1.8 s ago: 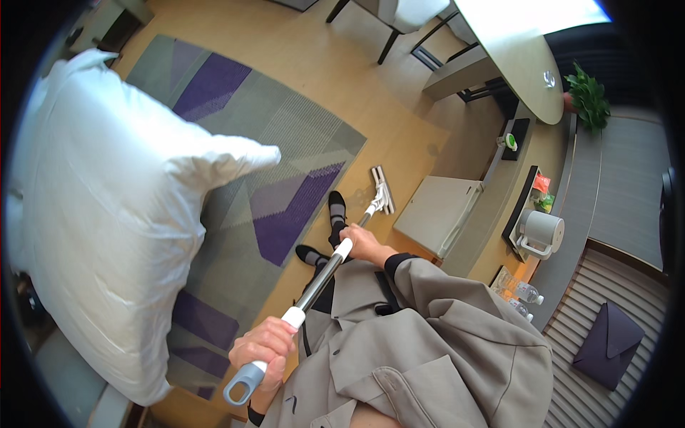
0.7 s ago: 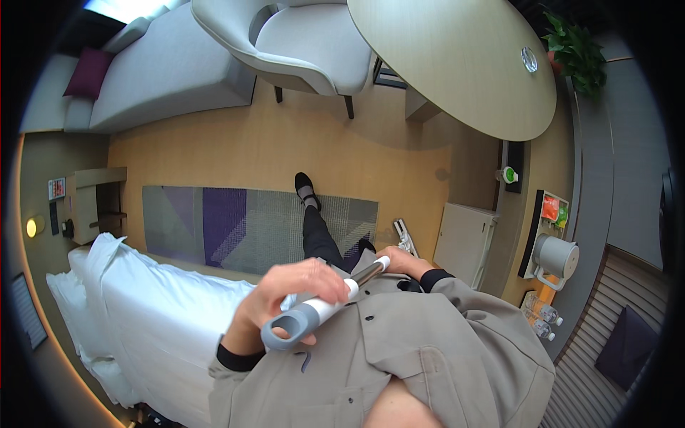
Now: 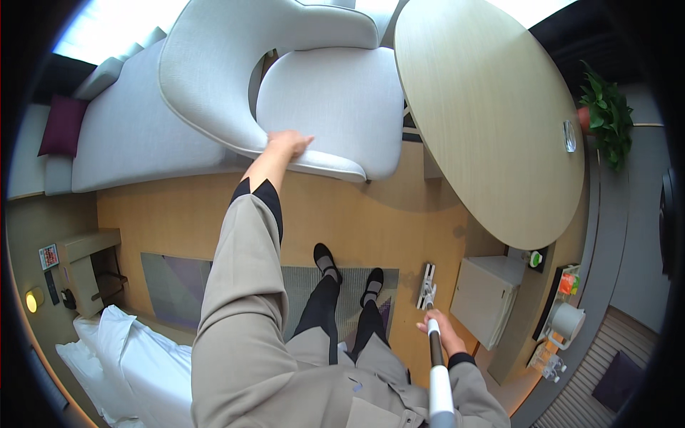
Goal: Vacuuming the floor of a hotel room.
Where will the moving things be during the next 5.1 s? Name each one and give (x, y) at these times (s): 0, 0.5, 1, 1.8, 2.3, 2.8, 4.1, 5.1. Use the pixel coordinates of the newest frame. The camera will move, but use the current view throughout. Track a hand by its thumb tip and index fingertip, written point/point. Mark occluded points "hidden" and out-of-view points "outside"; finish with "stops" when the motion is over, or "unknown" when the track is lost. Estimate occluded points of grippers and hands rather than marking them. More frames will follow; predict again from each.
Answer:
sponge mop with metal and white handle: (432, 326) (437, 329) (449, 338) (446, 327) (426, 324) (343, 289) (334, 55) (292, 2)
light gray upholstered armchair: (284, 94) (282, 104) (254, 199) (253, 199) (234, 249) (209, 269) (160, 53) hidden
left hand: (311, 140)/(292, 138) (278, 160)/(270, 157) (312, 167)/(313, 168) (291, 253)/(283, 248) (249, 309)/(244, 304) (224, 319)/(220, 315) (222, 37)/(213, 50) outside
right hand: (418, 326)/(427, 325) (420, 323)/(431, 324) (430, 331)/(441, 332) (427, 324)/(437, 325) (408, 320)/(418, 322) (337, 293)/(338, 288) (351, 93)/(348, 90) (300, 42)/(306, 43)

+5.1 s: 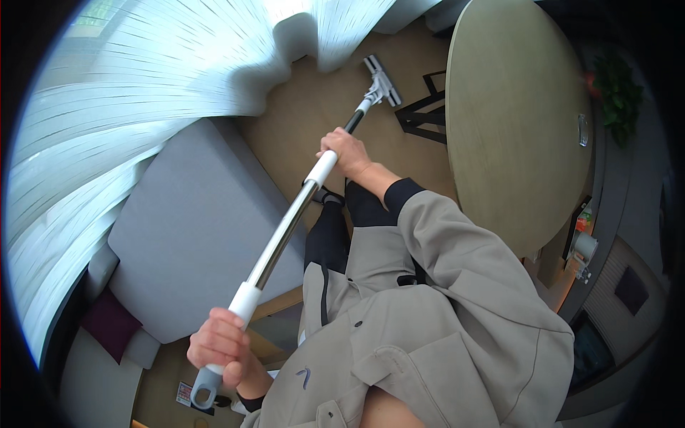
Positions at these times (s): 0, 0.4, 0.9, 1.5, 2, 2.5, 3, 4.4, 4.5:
sponge mop with metal and white handle: (322, 168) (346, 133) (325, 136) (285, 148) (318, 134) (345, 108) (359, 107) (278, 117) (281, 117)
left hand: (243, 366)/(232, 359) (272, 275)/(256, 279) (202, 328)/(193, 323) (160, 353)/(149, 346) (210, 352)/(181, 341) (242, 249)/(214, 254) (264, 254)/(238, 256) (93, 295)/(94, 299) (92, 295)/(93, 299)
right hand: (322, 154)/(330, 152) (345, 127)/(350, 128) (321, 131)/(330, 133) (280, 141)/(289, 146) (303, 124)/(313, 132) (333, 103)/(342, 110) (346, 102)/(356, 108) (442, 140)/(467, 116) (442, 141)/(467, 117)

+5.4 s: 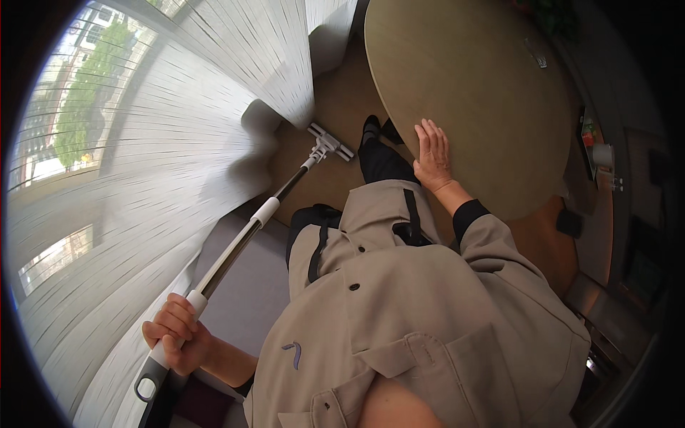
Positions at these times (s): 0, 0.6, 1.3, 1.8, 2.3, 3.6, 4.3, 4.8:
sponge mop with metal and white handle: (265, 212) (261, 213) (250, 214) (242, 199) (306, 169) (281, 183) (292, 202) (290, 202)
left hand: (170, 337)/(171, 341) (168, 339)/(172, 344) (178, 341)/(181, 342) (210, 356)/(208, 351) (259, 291)/(257, 292) (214, 302)/(215, 307) (208, 307)/(211, 313) (207, 304)/(211, 312)
right hand: (418, 155)/(417, 124) (426, 162)/(421, 131) (423, 155)/(418, 124) (307, 207)/(296, 185) (319, 164)/(330, 160) (402, 145)/(406, 123) (434, 137)/(435, 136) (449, 149)/(450, 149)

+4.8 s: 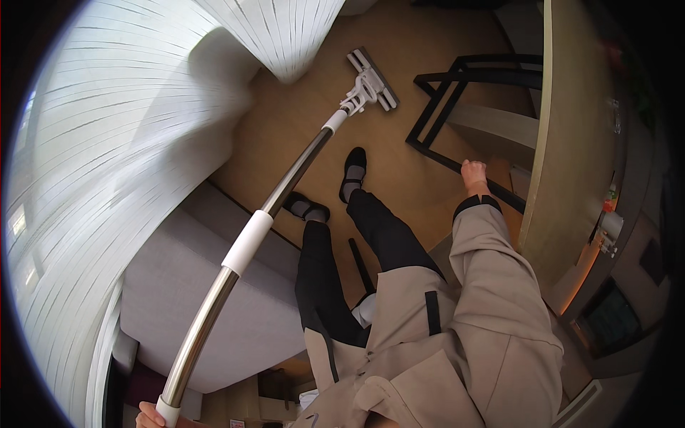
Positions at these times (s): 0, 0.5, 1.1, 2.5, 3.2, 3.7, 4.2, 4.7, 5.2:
sponge mop with metal and white handle: (247, 242) (248, 244) (271, 243) (325, 254) (337, 259) (343, 258) (331, 255) (323, 249) (301, 287)
left hand: outside outside outside (307, 318)/(309, 310) (344, 282)/(345, 273) (348, 272)/(345, 267) (346, 268)/(340, 268) (335, 267)/(330, 265) (310, 305)/(306, 301)
right hand: (467, 168)/(468, 169) (470, 166)/(472, 168) (340, 132)/(324, 143) (365, 129)/(374, 137) (483, 52)/(488, 56) (379, 107)/(379, 118) (355, 133)/(359, 136) (346, 134)/(349, 136) (325, 163)/(330, 165)

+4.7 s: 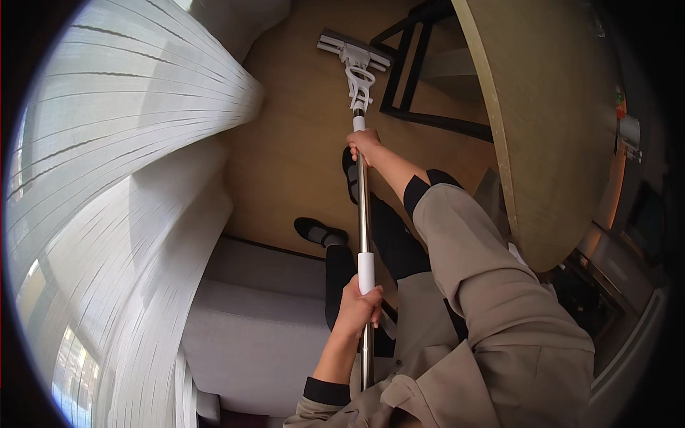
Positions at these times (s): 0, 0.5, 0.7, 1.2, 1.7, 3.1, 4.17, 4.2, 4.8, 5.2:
sponge mop with metal and white handle: (366, 272) (357, 313) (357, 274) (356, 328) (344, 346) (348, 327) (373, 314) (370, 308) (401, 322) (416, 248)
left hand: (385, 291)/(379, 290) (372, 331)/(367, 327) (369, 305)/(363, 302) (372, 345)/(365, 342) (363, 360)/(356, 362) (365, 342)/(362, 345) (388, 348)/(386, 341) (387, 343)/(384, 334) (418, 390)/(406, 371) (433, 335)/(425, 312)
right hand: (346, 140)/(349, 141) (336, 177)/(342, 178) (341, 186)/(353, 178) (607, 139)/(617, 112) (585, 134)/(596, 117) (582, 115)/(593, 102) (347, 228)/(351, 231) (349, 223)/(354, 228) (370, 245)/(376, 245) (393, 178)/(398, 181)

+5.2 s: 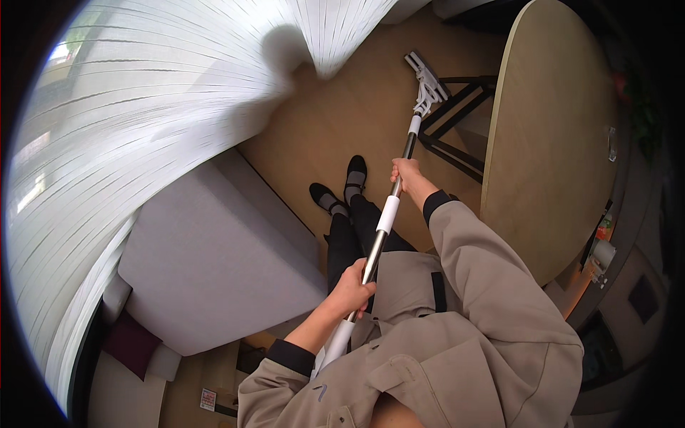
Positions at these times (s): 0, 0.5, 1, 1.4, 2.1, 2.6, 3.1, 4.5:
sponge mop with metal and white handle: (387, 214) (353, 260) (374, 272) (393, 261) (412, 316) (424, 270) (489, 322) (458, 258)
left hand: (372, 289)/(372, 267) (342, 333)/(341, 304) (377, 349)/(365, 323) (388, 354)/(378, 325) (431, 378)/(415, 362) (460, 323)/(455, 313) (501, 358)/(494, 348) (478, 317)/(466, 301)
right hand: (393, 160)/(396, 163) (355, 191)/(362, 191) (369, 208)/(376, 206) (389, 198)/(395, 198) (391, 267)/(395, 261) (395, 231)/(396, 219) (469, 292)/(471, 284) (438, 214)/(439, 213)

